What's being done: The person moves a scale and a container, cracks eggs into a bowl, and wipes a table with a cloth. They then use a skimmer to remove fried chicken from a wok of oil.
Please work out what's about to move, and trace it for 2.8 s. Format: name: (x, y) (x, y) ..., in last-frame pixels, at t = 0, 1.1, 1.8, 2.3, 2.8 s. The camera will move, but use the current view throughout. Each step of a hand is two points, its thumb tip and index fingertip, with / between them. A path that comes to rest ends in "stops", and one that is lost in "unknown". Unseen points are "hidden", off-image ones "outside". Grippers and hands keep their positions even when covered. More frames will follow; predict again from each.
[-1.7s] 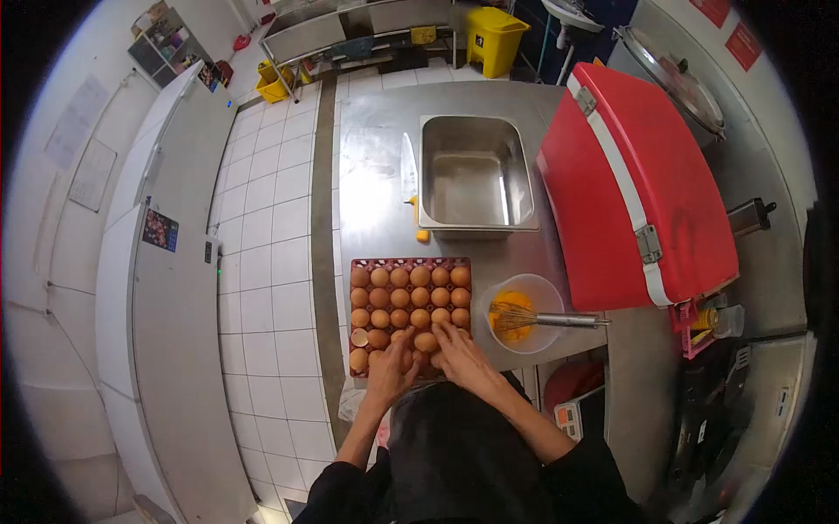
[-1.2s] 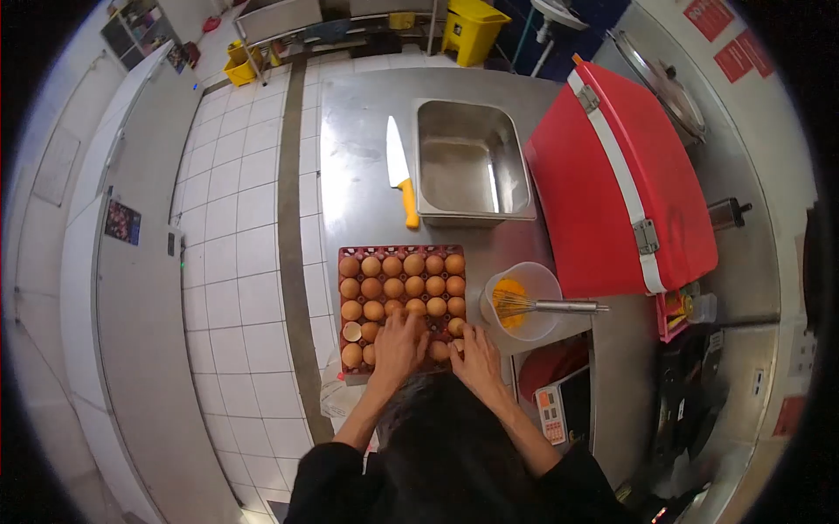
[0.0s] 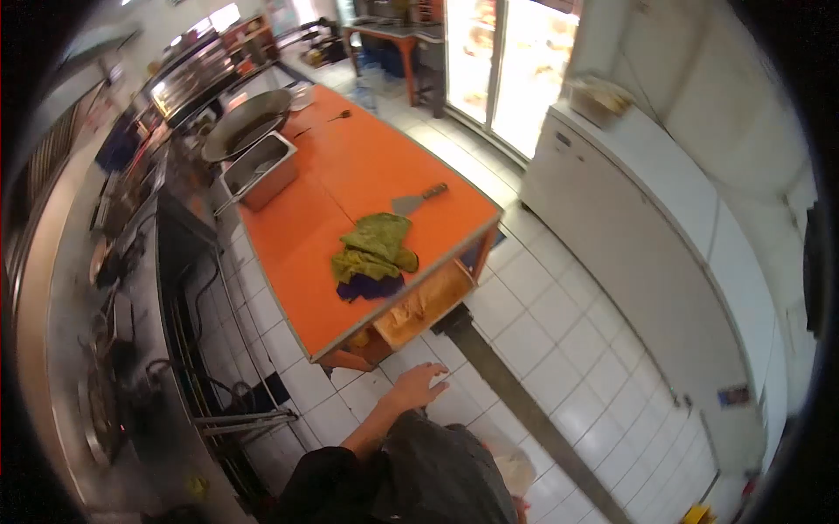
green cloth with dark trim: (380, 238) (361, 200) (354, 210) stops
yellow-green cloth: (361, 266) (361, 266) (361, 266) (356, 244) (387, 146)
purple cloth: (368, 287) (368, 287) (368, 287) (374, 259) (368, 199)
left hand: (444, 382)/(440, 371) (363, 164)/(357, 182) (401, 158)/(399, 163) (363, 239)/(365, 244) (379, 155)/(379, 164)
right hand: (511, 488)/(508, 490) (541, 150)/(542, 152) (429, 83)/(429, 86) (387, 101)/(386, 103) (369, 127)/(367, 138)

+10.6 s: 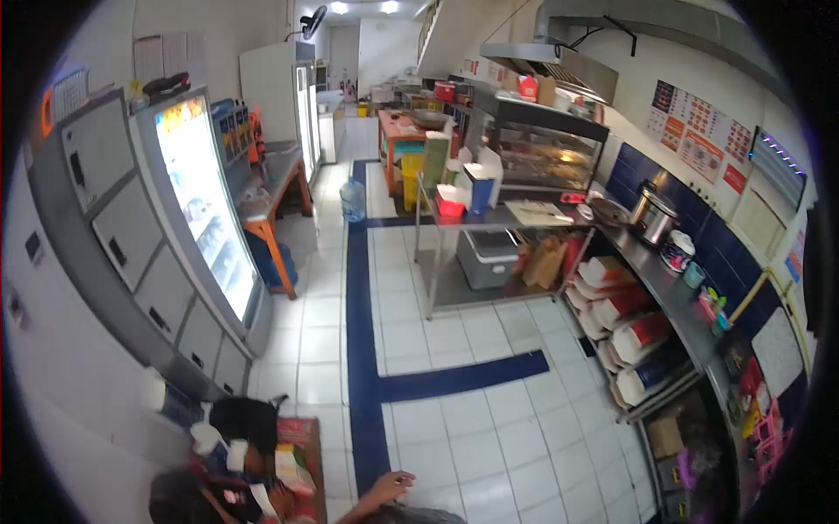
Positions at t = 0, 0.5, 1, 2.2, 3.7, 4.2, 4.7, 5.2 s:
small mesh strainer: hidden hidden hidden hidden (512, 111) (504, 89) (491, 88) (489, 94)

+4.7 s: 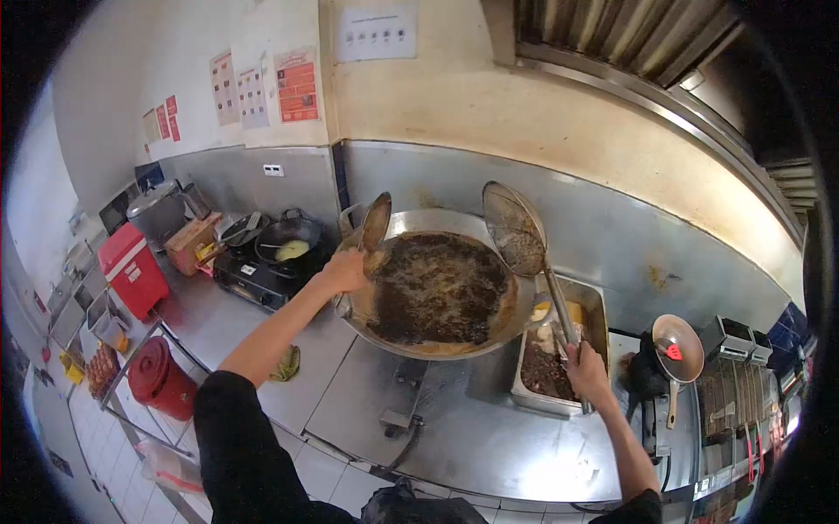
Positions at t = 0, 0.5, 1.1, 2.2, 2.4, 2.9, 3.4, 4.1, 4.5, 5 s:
large long-handled wire skimmer: (515, 232) (471, 261) (410, 251) (476, 279) (466, 279) (445, 257) (457, 258) (481, 272) (474, 282) (419, 287)
small mesh strainer: (375, 224) (374, 265) (400, 297) (398, 291) (409, 285) (410, 253) (424, 248) (393, 308) (395, 300) (389, 252)
batch of fried chicken pieces: hidden hidden (411, 266) (474, 280) (465, 283) (440, 271) (450, 271) (481, 275) (471, 284) (429, 286)
left hand: (359, 276)/(354, 265) (354, 292)/(349, 296) (376, 293)/(378, 288) (357, 306)/(352, 310) (365, 303)/(361, 307) (385, 286)/(387, 265) (369, 296)/(381, 267) (337, 312)/(331, 315) (372, 298)/(366, 304) (382, 275)/(376, 283)
right hand: (571, 344)/(578, 354) (533, 357)/(533, 383) (461, 378)/(441, 389) (547, 376)/(541, 402) (527, 385)/(515, 411) (468, 369)/(451, 383) (466, 364)/(448, 375) (521, 366)/(508, 383) (541, 376)/(529, 397) (481, 373)/(466, 387)

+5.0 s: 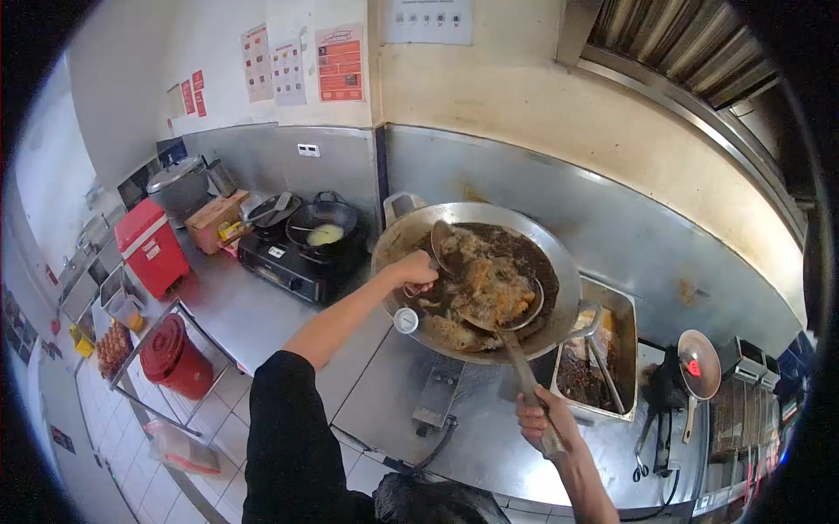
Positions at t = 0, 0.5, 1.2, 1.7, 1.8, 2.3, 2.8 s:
large long-handled wire skimmer: (499, 296) (502, 282) (519, 284) (519, 275) (518, 276) (525, 278) (532, 289)
small mesh strainer: (444, 248) (497, 244) (472, 226) (518, 244) (514, 244) (509, 238) (499, 206)
batch of fried chicken pieces: (494, 291) (506, 278) (519, 271) (523, 271) (521, 273) (528, 274) (534, 283)
left hand: (435, 272)/(427, 280) (443, 283)/(454, 264) (434, 256)/(437, 244) (441, 256)/(469, 241) (439, 256)/(471, 243) (437, 247)/(463, 235) (412, 249)/(434, 221)
right hand: (539, 383)/(524, 397) (516, 378)/(497, 388) (537, 388)/(516, 397) (529, 377)/(511, 386) (526, 375)/(509, 384) (513, 385)/(505, 395) (501, 441)/(497, 446)

